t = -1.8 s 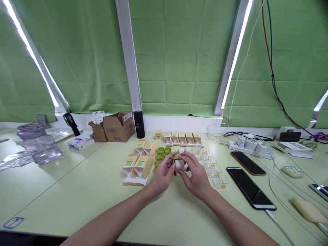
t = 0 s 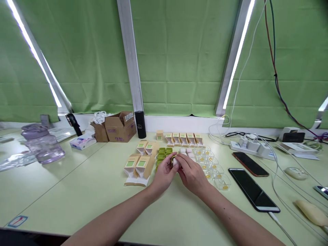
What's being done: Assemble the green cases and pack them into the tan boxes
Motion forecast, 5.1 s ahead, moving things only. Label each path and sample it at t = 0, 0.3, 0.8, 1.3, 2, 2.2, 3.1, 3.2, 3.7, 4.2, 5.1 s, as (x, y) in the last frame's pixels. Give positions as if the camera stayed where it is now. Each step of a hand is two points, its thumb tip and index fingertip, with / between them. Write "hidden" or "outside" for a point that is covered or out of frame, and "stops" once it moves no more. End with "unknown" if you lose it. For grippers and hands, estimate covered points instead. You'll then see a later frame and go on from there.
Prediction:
green case lid: (173, 161) (173, 161) (173, 161) (176, 159) (178, 160) (178, 161) (169, 151) (167, 150) (167, 149) (167, 149) (164, 149)
white rounded insert: (175, 162) (175, 162) (175, 162) (176, 160) hidden hidden (173, 154) (172, 153) (171, 152) (171, 152) (168, 151)
clear case cover with yellow sticker: (222, 182) (222, 182) (222, 182) (222, 182) (222, 182) (222, 182) (222, 182) (222, 182) (222, 182) (187, 179) (183, 155)
left hand: (179, 163)/(178, 152) (179, 163)/(178, 154) (180, 162)/(178, 153) (179, 162)/(179, 153) (173, 165)/(179, 155) (173, 166)/(180, 153) (171, 153)/(171, 160) (169, 152)/(170, 159) (169, 151)/(168, 159) (169, 152)/(169, 158) (166, 150)/(167, 155)
right hand: (179, 167)/(174, 155) (179, 166)/(173, 155) (179, 166)/(173, 156) (181, 166)/(178, 155) (183, 156)/(181, 158) (184, 155)/(182, 162) (195, 155)/(194, 158) (207, 156)/(205, 157) (231, 185)/(225, 184) (198, 184)/(190, 184) (185, 157)/(184, 152)

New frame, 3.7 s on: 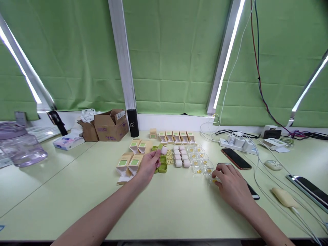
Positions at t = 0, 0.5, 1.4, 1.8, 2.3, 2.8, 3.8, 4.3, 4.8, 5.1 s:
green case lid: (160, 148) (160, 148) (157, 147) (157, 147) (159, 148) (160, 152) (164, 153) (166, 157) stops
white rounded insert: (165, 150) (164, 151) (161, 149) (162, 149) (163, 151) (164, 154) (167, 157) hidden hidden hidden
clear case cover with yellow sticker: (212, 177) (179, 176) (176, 153) (174, 155) (173, 158) (170, 157) (168, 160) stops
left hand: (162, 150)/(161, 157) (162, 150)/(163, 156) (159, 149)/(161, 153) (159, 149)/(160, 155) (161, 150)/(161, 155) (164, 153)/(163, 154) (167, 157)/(166, 152) stops
right hand: (220, 179)/(214, 178) (189, 180)/(183, 180) (178, 155)/(176, 150) (178, 152)/(174, 152) (171, 160)/(175, 151) (167, 164)/(172, 153) (172, 159)/(174, 153) (168, 164)/(172, 153) (167, 166)/(170, 152) (169, 162)/(172, 151)

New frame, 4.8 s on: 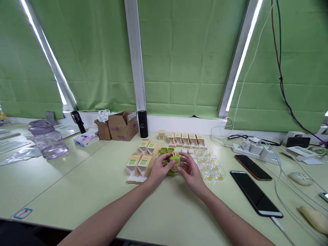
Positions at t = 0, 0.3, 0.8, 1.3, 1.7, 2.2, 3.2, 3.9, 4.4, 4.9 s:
green case lid: (175, 159) (177, 158) (178, 159) (180, 158) (183, 158) (181, 158) (178, 169) (181, 178) stops
clear case cover with yellow sticker: (176, 165) (177, 164) (178, 164) (182, 160) (185, 159) (182, 161) (177, 173) (181, 185) stops
left hand: (177, 161)/(175, 154) (177, 160)/(175, 153) (178, 163)/(176, 155) (177, 162)/(176, 153) (177, 163)/(177, 155) (179, 163)/(176, 153) (179, 178)/(184, 165) (182, 179)/(184, 166) (168, 148)/(171, 141) unknown
right hand: (176, 168)/(179, 154) (178, 164)/(181, 154) (180, 163)/(181, 155) (186, 159)/(184, 153) (188, 158)/(186, 155) (186, 160)/(187, 152) (196, 155)/(199, 149) (194, 155)/(196, 150) (193, 156)/(194, 151) (193, 156)/(193, 151)

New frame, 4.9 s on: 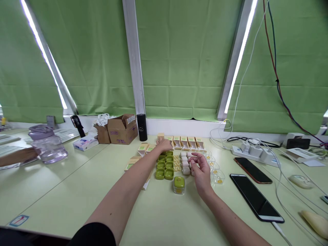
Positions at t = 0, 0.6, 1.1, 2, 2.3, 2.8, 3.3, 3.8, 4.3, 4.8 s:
small tan box with green label: (173, 140) (177, 139) (187, 153) (177, 158) (176, 164) (176, 165) (169, 149) (174, 154) (176, 154) (177, 155)
right hand: (191, 159)/(192, 155) (186, 156)/(187, 154) (186, 156)/(186, 154) (185, 162)/(183, 146) (188, 163)/(186, 152) (188, 167)/(185, 155) (188, 168)/(186, 154) (187, 168)/(180, 157) (189, 165)/(180, 156) (186, 166)/(181, 155)

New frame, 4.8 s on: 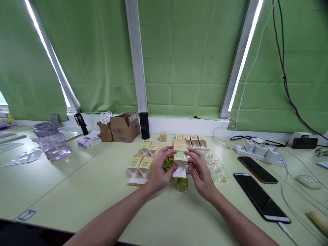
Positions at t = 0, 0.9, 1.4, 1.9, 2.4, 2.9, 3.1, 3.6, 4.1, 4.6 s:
left hand: (177, 165)/(177, 153) (178, 163)/(178, 154) (186, 182)/(181, 150) (180, 169)/(178, 152) (176, 164)/(175, 152) stops
right hand: (190, 164)/(185, 154) (187, 167)/(184, 155) (190, 163)/(188, 153) (189, 164)/(185, 154) (187, 168)/(183, 156) (185, 169)/(183, 156) (185, 168)/(183, 156) (186, 166)/(184, 156) stops

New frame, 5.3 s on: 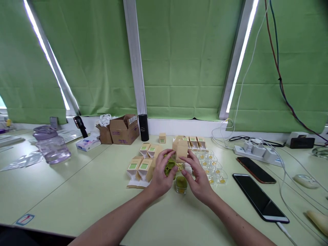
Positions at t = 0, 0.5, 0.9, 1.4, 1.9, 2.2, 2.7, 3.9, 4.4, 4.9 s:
green case lid: (181, 182) (181, 182) (181, 181) (186, 179) (187, 179) (186, 179) (187, 178) (182, 168) (178, 175) (176, 180)
clear case cover with yellow sticker: (181, 190) (181, 190) (181, 189) (185, 186) (186, 186) (186, 186) (186, 186) (177, 172) (175, 180) (174, 184)
small tan box with green label: (180, 150) (173, 154) (170, 156) (172, 183) (174, 186) (174, 186) (174, 187) (176, 189) stops
left hand: (177, 166)/(176, 153) (172, 159)/(164, 147) (173, 161)/(167, 148) (169, 188)/(169, 171) (167, 186)/(169, 182) (167, 175)/(170, 170) (167, 173)/(170, 166) (168, 178)/(172, 165) stops
right hand: (183, 170)/(180, 158) (183, 176)/(177, 162) (183, 185)/(181, 179) (190, 185)/(187, 179) (189, 185)/(188, 179) (189, 185)/(187, 179) (189, 185)/(186, 177) (185, 174)/(179, 163) (183, 181)/(178, 171) (180, 185)/(177, 180)

